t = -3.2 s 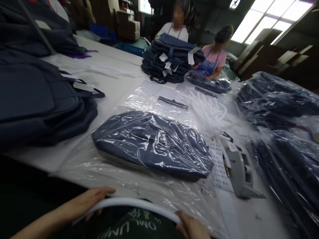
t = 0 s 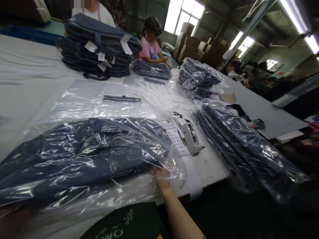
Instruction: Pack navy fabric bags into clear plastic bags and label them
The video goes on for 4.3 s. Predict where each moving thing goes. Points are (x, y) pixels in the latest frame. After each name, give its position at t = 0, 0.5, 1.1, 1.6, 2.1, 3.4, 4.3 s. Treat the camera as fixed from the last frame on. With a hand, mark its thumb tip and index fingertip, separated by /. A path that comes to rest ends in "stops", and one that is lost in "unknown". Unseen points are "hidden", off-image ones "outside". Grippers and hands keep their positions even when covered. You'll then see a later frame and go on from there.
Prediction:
navy fabric bag: hidden hidden (108, 152) (114, 153) (109, 154) (97, 149) (99, 150)
clear plastic bag: hidden hidden (106, 167) (107, 167) (107, 164) (97, 160) (110, 159)

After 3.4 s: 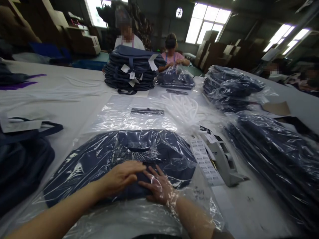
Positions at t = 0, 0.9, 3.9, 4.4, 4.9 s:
navy fabric bag: (125, 165) (127, 165) (134, 177) (132, 176) (129, 175)
clear plastic bag: (125, 179) (133, 178) (132, 183) (122, 184) (129, 178)
left hand: (138, 186)/(145, 175) (138, 218)/(153, 200) (83, 190)/(76, 197) unknown
right hand: (146, 199)/(139, 182) outside (228, 201)/(225, 201) (225, 192)/(221, 195) (155, 221)/(150, 198)

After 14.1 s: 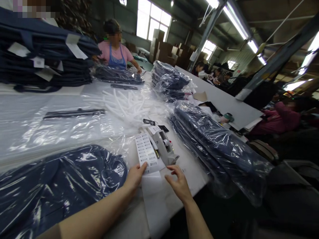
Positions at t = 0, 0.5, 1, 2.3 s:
navy fabric bag: (57, 188) (57, 188) (57, 188) outside
clear plastic bag: (60, 188) (60, 188) (60, 188) outside
sheet of barcode labels: (147, 153) (148, 152) (145, 153) (104, 167)
right hand: (163, 176)/(164, 167) (151, 171)/(149, 170) (153, 176)/(149, 177) (2, 217)/(5, 218)

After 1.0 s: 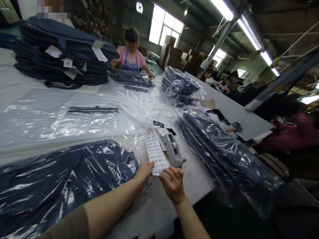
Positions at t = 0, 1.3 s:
navy fabric bag: (65, 183) (3, 237)
clear plastic bag: (67, 183) (6, 236)
sheet of barcode labels: (157, 154) (124, 162)
right hand: (163, 176)/(160, 177) (35, 194)/(37, 195)

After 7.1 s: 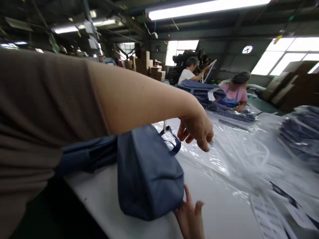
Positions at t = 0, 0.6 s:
navy fabric bag: (149, 171) (146, 180)
left hand: (198, 143)/(201, 137) (127, 158)/(122, 159)
right hand: (193, 198)/(183, 190) (175, 225)/(180, 212)

